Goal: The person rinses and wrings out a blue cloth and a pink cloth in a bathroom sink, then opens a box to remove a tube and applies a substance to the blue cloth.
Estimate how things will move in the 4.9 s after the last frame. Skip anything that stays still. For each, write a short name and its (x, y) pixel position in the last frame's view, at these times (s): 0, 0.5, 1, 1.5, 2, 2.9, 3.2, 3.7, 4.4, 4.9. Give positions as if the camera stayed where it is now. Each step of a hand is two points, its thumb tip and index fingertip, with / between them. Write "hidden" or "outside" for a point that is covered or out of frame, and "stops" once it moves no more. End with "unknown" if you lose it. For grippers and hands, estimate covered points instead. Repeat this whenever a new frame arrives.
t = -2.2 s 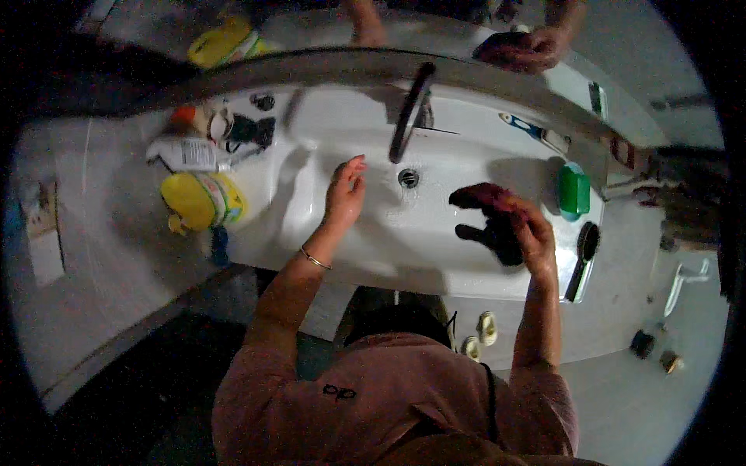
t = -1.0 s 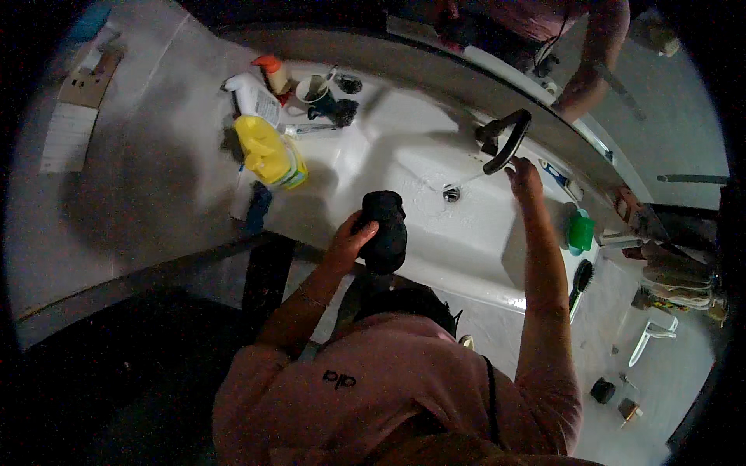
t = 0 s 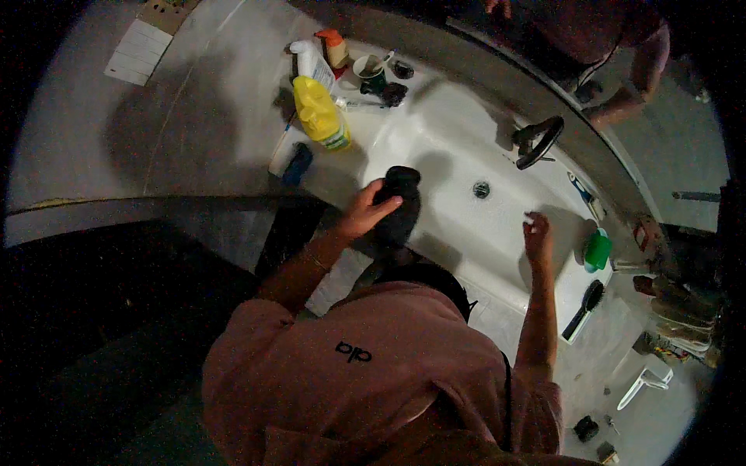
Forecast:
black and pink cloth: (397, 206) (343, 179) stops
mirrored cabinet door: (594, 64) (594, 64) (594, 64) (594, 64) (594, 64) (612, 123) (620, 141) (657, 244) hidden outside
left hand: (395, 196)/(396, 184) (338, 189)/(330, 168) (329, 184)/(317, 149) (258, 188)/(246, 158) (254, 195)/(248, 164) (422, 200)/(423, 167) (532, 285)/(545, 256) (618, 425)/(638, 427) (594, 465)/outside outside
right hand: (525, 220)/(528, 209) (516, 267)/(517, 258) outside unknown

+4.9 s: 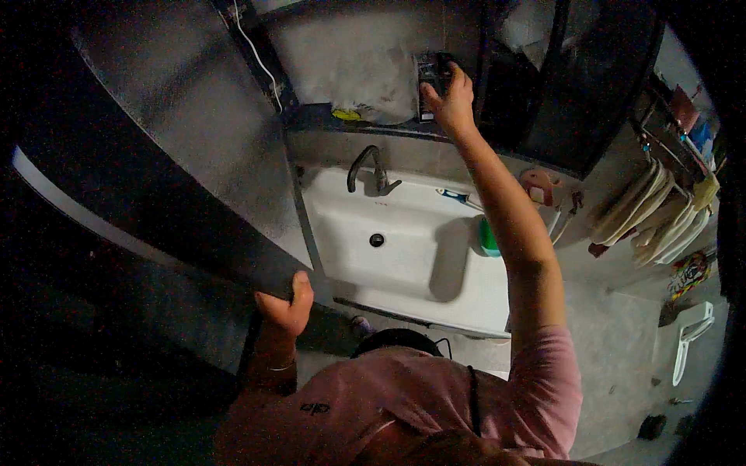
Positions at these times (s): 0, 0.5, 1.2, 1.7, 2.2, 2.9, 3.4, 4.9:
mirrored cabinet door: (186, 151) (169, 162) (178, 177) (207, 157) (363, 101) (408, 140) stops
white and black toothpaste box: (431, 86) (414, 82) (405, 94) (457, 173) (515, 259) (491, 290) (469, 314) (468, 333)
plastic-wrapped toothpaste box: (445, 84) (425, 78) (407, 100) (436, 171) (515, 266) (512, 297) (485, 309) (472, 323)
left hand: (299, 271)/(286, 259) (270, 276)/(269, 273) (273, 283)/(267, 271) (312, 263)/(299, 244) (487, 171)/(461, 129) (508, 317)/(508, 274) (474, 299)/(479, 300) (469, 293)/(477, 300)
right hand: (419, 85)/(446, 62) (406, 69)/(430, 51) (420, 75)/(436, 54) (483, 139)/(477, 120) (557, 248)/(557, 221) (530, 280)/(529, 269) (499, 305)/(512, 284) (507, 314)/(499, 303)

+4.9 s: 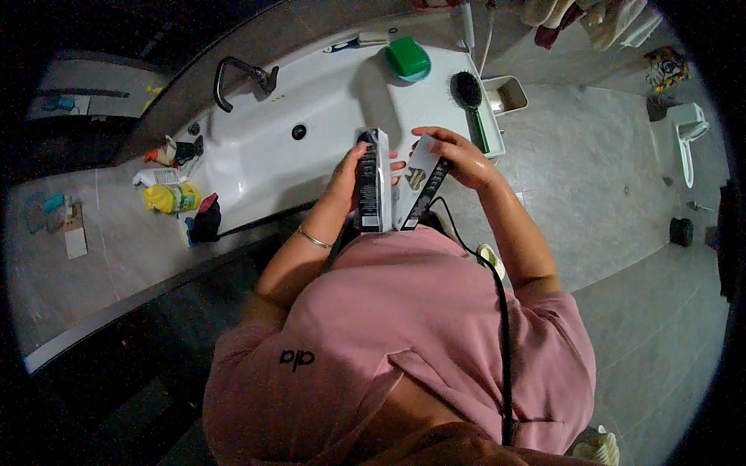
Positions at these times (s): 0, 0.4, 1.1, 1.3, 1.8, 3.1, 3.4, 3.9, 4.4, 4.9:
mirrored cabinet door: (117, 70) (117, 70) (117, 70) (117, 70) hidden hidden hidden outside outside outside
white and black toothpaste box: (422, 182) (443, 112) (448, 114) (448, 114) (448, 114) (448, 114) (448, 114) (448, 114) (409, 144) (370, 175)
plastic-wrapped toothpaste box: (373, 181) (339, 162) outside outside outside hidden hidden hidden hidden hidden
left hand: (362, 140)/(386, 142) (317, 119)/(347, 119) outside outside outside outside outside outside (401, 111)/(397, 89) (338, 172)/(328, 146)
right hand: (432, 144)/(416, 133) (429, 109)/(435, 87) outside outside outside outside (516, 59)/(515, 48) (465, 94)/(483, 57) (459, 84)/(433, 63) (363, 119)/(358, 115)

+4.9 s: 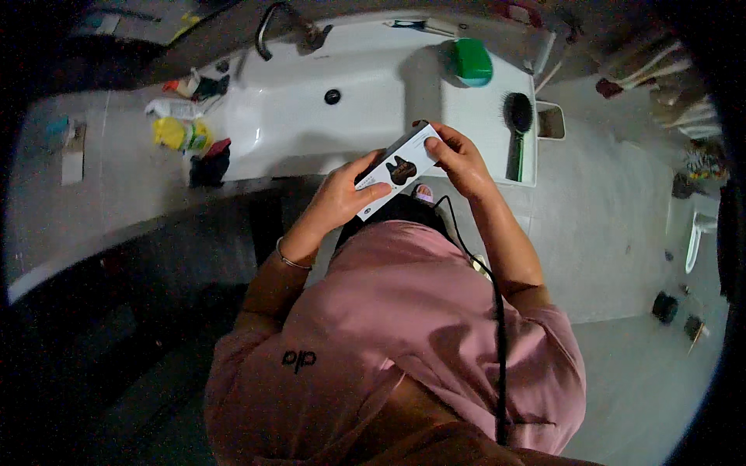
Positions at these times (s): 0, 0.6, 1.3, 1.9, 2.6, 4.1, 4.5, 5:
white and black toothpaste box: (399, 171) (307, 197) (260, 226) (259, 275) (262, 278) (247, 281) (251, 281) (250, 275)
left hand: (386, 186)/(381, 151) (242, 252)/(215, 225) (189, 282)/(169, 263) (183, 324)/(184, 302) (183, 330)/(187, 310) (198, 316)/(197, 294) (202, 317)/(207, 299) (202, 310)/(211, 298)
right hand: (431, 136)/(421, 125) (224, 242)/(232, 218) (177, 279)/(183, 258) (185, 321)/(176, 300) (189, 324)/(174, 305) (188, 323)/(188, 315) (198, 319)/(195, 313) (213, 316)/(212, 310)

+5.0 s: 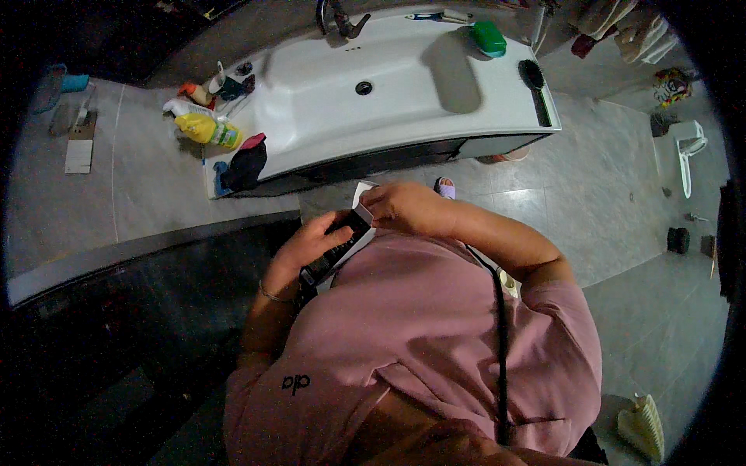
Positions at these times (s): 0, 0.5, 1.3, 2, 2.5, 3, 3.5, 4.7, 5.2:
white and black toothpaste box: (338, 246) (325, 234) (277, 239) (240, 341) (214, 359) hidden hidden outside outside
white toothpaste tube: hidden hidden (357, 153) (228, 283) (185, 333) (160, 341) outside outside outside
small white tube cap: hidden hidden (316, 149) (202, 277) (175, 324) (146, 331) (160, 456) outside outside
left hand: (353, 228)/(355, 218) (341, 213)/(345, 206) (243, 214)/(280, 202) (217, 289)/(214, 273) (189, 335)/(195, 327) (164, 347)/(168, 338) outside outside outside
right hand: (380, 225)/(378, 217) (372, 193)/(364, 180) (390, 144)/(383, 146) (247, 271)/(246, 273) (166, 329)/(174, 319) (149, 338)/(149, 329) (159, 459)/(159, 453) outside outside

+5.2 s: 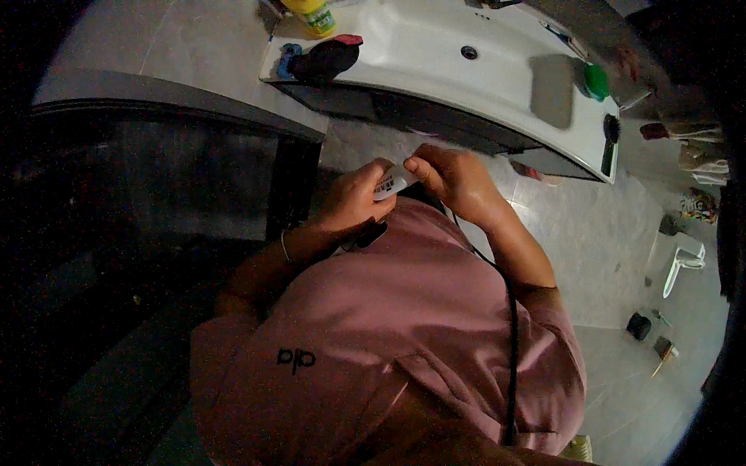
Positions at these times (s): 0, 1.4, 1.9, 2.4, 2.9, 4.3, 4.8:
white and black toothpaste box: (365, 236) (392, 238) (394, 227) (399, 223) (399, 215) (396, 206) (395, 207)
white toothpaste tube: (388, 184) (414, 193) (420, 182) (421, 176) stops
small white tube cap: (411, 170) (462, 188) (466, 181) (473, 177) (468, 172) (464, 167) (466, 175)
left hand: (389, 193)/(385, 168) (425, 213)/(418, 172) (428, 197)/(424, 164) (427, 189)/(427, 158) (424, 189)/(431, 162) (410, 183)/(429, 158) (409, 185)/(426, 160)
right hand: (419, 178)/(419, 159) (445, 195)/(447, 183) (450, 185)/(451, 175) (457, 182)/(459, 172) (454, 184)/(454, 173) stops

